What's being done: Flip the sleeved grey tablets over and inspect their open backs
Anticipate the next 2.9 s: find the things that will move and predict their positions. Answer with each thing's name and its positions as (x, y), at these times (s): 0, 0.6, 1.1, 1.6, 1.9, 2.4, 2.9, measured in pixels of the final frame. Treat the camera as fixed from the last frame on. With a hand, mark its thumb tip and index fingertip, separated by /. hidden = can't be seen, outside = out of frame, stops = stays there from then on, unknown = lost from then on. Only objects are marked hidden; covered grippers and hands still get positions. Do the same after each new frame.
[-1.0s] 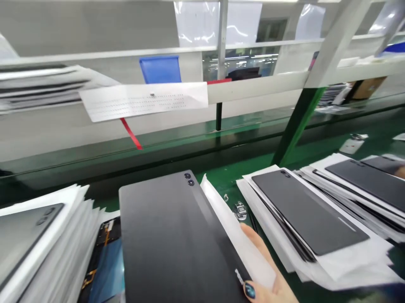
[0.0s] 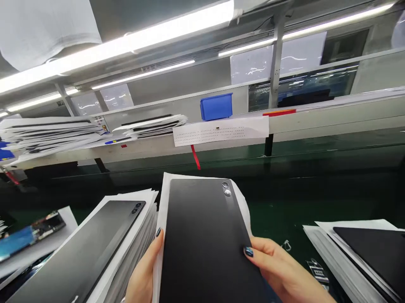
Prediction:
grey tablet with white foam sleeve: (206, 252) (217, 261) (212, 250) (212, 252) (213, 252) (212, 249) (211, 224)
left hand: (163, 230)/(183, 231) (182, 236)/(183, 236) (179, 233)/(183, 228) (205, 250)/(205, 228) (207, 259)/(205, 227) (199, 241)/(202, 224) (199, 245)/(197, 223)
right hand: (243, 249)/(231, 253) (238, 233)/(228, 232) (239, 231)/(231, 233) (221, 249)/(218, 251) (224, 251)/(220, 251) (224, 249)/(224, 249) (234, 238)/(233, 223)

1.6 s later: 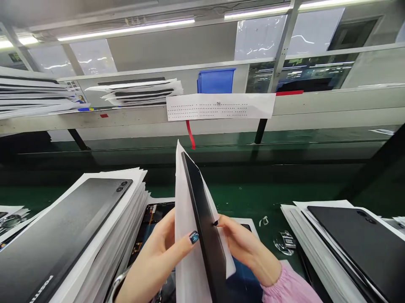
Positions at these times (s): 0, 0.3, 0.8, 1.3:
grey tablet with white foam sleeve: (204, 227) (205, 228) (203, 225) (204, 202)
left hand: (199, 228)/(199, 205) (202, 236)/(198, 205) (192, 219)/(195, 202) (193, 222)/(189, 201)
right hand: (211, 224)/(208, 225) (214, 226)/(210, 226) (214, 224)/(214, 224) (225, 214)/(224, 201)

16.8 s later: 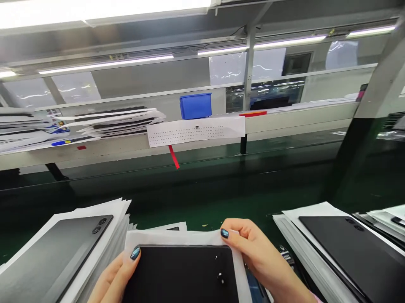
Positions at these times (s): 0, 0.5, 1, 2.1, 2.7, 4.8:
grey tablet with white foam sleeve: (180, 286) (176, 278) (195, 274) (205, 260) (197, 239) (180, 246)
right hand: (218, 228)/(220, 246) (220, 220)/(209, 205) (216, 229)/(208, 232) unknown

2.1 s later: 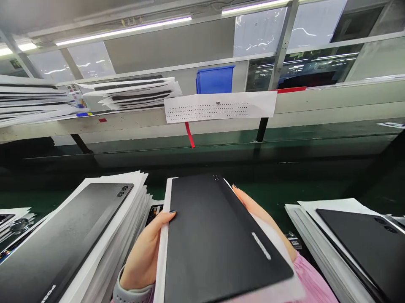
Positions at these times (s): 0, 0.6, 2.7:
grey tablet with white foam sleeve: (218, 231) (211, 213) (195, 217)
left hand: (178, 212)/(188, 207) (177, 211)/(179, 200) (182, 229)/(175, 216)

